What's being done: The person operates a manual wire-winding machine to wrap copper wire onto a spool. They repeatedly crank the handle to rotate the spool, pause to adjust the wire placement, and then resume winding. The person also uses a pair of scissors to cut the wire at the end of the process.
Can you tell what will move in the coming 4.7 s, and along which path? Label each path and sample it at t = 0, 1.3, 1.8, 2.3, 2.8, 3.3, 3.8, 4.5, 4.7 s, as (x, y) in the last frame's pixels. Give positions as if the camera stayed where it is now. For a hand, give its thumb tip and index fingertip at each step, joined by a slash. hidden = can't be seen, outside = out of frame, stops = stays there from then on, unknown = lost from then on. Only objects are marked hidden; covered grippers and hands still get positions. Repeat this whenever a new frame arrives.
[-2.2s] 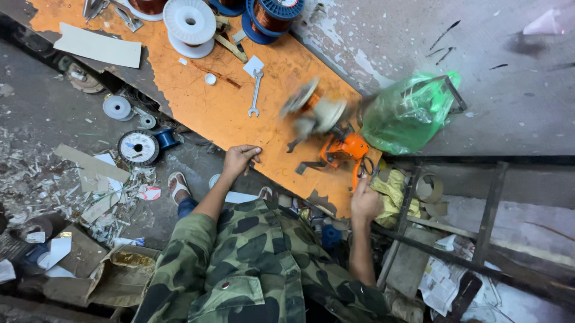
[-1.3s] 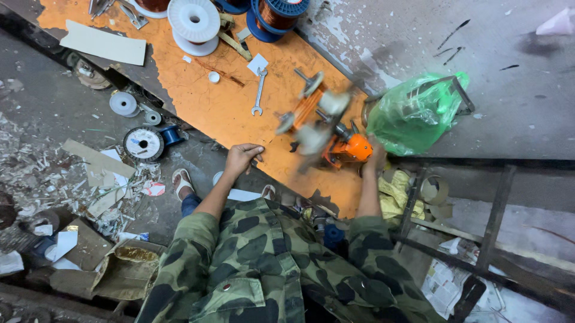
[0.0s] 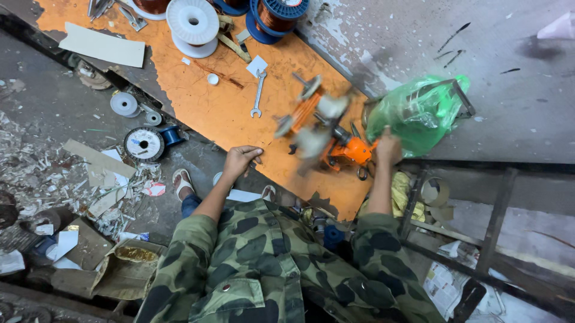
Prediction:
left hand: (263, 147)/(266, 149) (264, 148)/(266, 150) (260, 153)/(262, 154) (252, 152)/(254, 154) (252, 151)/(255, 152) (249, 151)/(252, 152) (253, 149)/(256, 151) (258, 150)/(261, 152) (260, 149)/(262, 151)
right hand: (388, 117)/(385, 137) (406, 118)/(399, 136) (350, 159)/(349, 164) (384, 168)/(382, 183) (387, 118)/(385, 135) (342, 165)/(342, 171) (395, 157)/(389, 171) (357, 131)/(355, 146) (348, 153)/(345, 168)

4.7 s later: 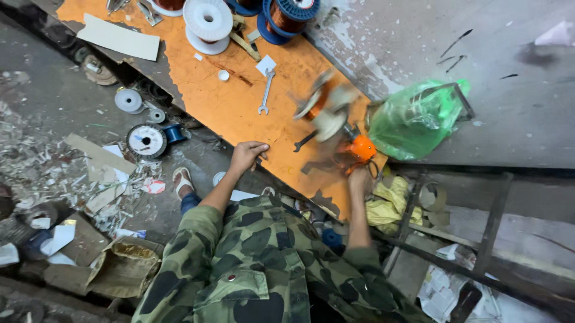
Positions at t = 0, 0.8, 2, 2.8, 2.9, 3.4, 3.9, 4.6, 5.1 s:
right hand: (356, 150)/(352, 166) (421, 131)/(412, 149) (392, 170)/(387, 188) (372, 124)/(374, 140) (362, 139)/(369, 139) (370, 176)/(363, 195) (424, 135)/(409, 150) (360, 151)/(365, 151) (381, 176)/(374, 193)

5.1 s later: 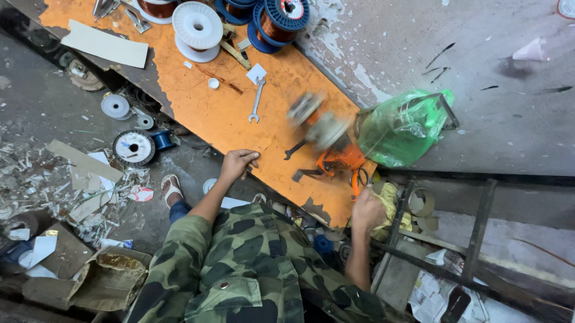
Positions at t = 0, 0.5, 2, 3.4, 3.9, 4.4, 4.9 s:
copper wire coil: (311, 117) (313, 113) (306, 119) (307, 113) (308, 118) (306, 112) (308, 104)
right hand: (368, 184)/(361, 201) (405, 138)/(396, 150) (404, 156)/(394, 168) (362, 184)/(355, 201) (401, 157)/(393, 169) (395, 128)/(390, 142) (368, 129)/(369, 142)

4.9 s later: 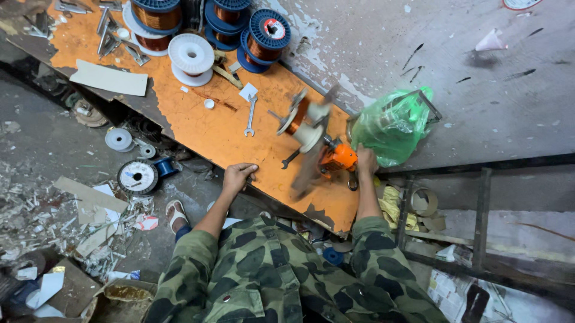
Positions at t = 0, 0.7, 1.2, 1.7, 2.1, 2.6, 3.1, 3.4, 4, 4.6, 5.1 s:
orange hand-crank winding machine: (325, 142) (321, 143) (316, 142) (322, 153) (327, 149) (321, 137) (334, 130) (336, 131) (334, 128) stops
copper wire coil: (298, 116) (291, 121) (286, 124) (291, 133) (299, 132) (297, 124) (309, 110) stops
left hand: (259, 162)/(261, 164) (267, 154)/(270, 154) (273, 158)/(261, 131) (290, 155)/(276, 133) (297, 153)/(282, 139) (299, 139)/(276, 124) (322, 145)/(334, 134) (317, 150)/(323, 141) (314, 138)/(314, 134) (322, 147)/(323, 139) (329, 141)/(321, 137)
right hand: (357, 133)/(361, 146) (337, 156)/(344, 153) (384, 158)/(390, 149) (416, 307)/(421, 303) (444, 236)/(440, 227) (326, 152)/(322, 145) (326, 147)/(329, 142) (329, 144)/(330, 138) (357, 134)/(356, 131) (328, 143)/(328, 130) (334, 140)/(334, 136)

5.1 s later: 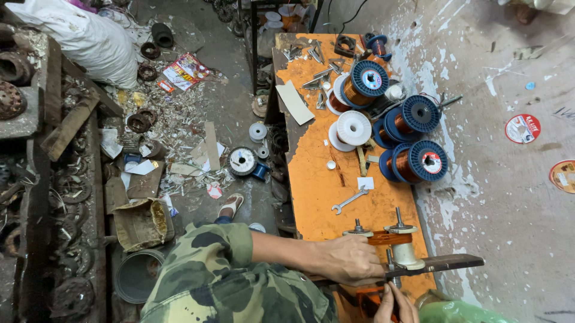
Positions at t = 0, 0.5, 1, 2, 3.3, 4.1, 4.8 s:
copper wire coil: (386, 239) (385, 238) (388, 230) (383, 235) (381, 251) (381, 247) (380, 256)
left hand: (380, 282)/(377, 273) (372, 280)/(367, 270) (368, 268)/(361, 258) (355, 267)/(362, 264) (377, 250)/(380, 234) (370, 251)/(370, 230) (368, 264)/(369, 242)
right hand: (389, 287)/(392, 284) (380, 285)/(386, 282) (375, 278)/(379, 274) (372, 287)/(378, 287) (388, 304)/(397, 305) (393, 292)/(400, 290) (390, 277)/(395, 272)

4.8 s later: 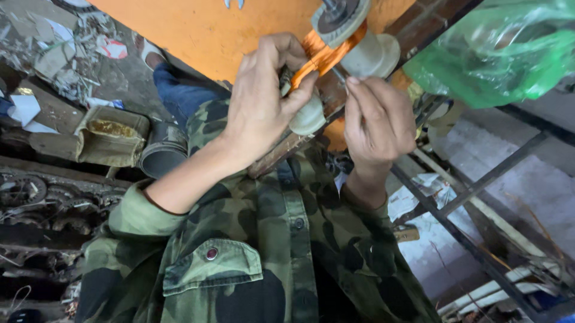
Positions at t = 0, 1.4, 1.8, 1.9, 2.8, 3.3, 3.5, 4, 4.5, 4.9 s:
orange hand-crank winding machine: (346, 90) hidden (325, 125) (325, 123) (309, 67) (315, 51) (311, 46) (309, 51) (324, 52) (334, 46)
copper wire coil: (323, 58) (303, 93) (301, 92) (300, 90) (309, 11) outside outside outside outside outside
right hand: (353, 82)/(356, 80) (344, 87)/(343, 84) (343, 92)/(336, 80) (343, 89)/(336, 77) (311, 50)/(315, 40) (316, 37)/(319, 17) (306, 30)/(304, 6) (310, 12)/outside (314, 42)/(316, 28) (292, 44)/(304, 40)

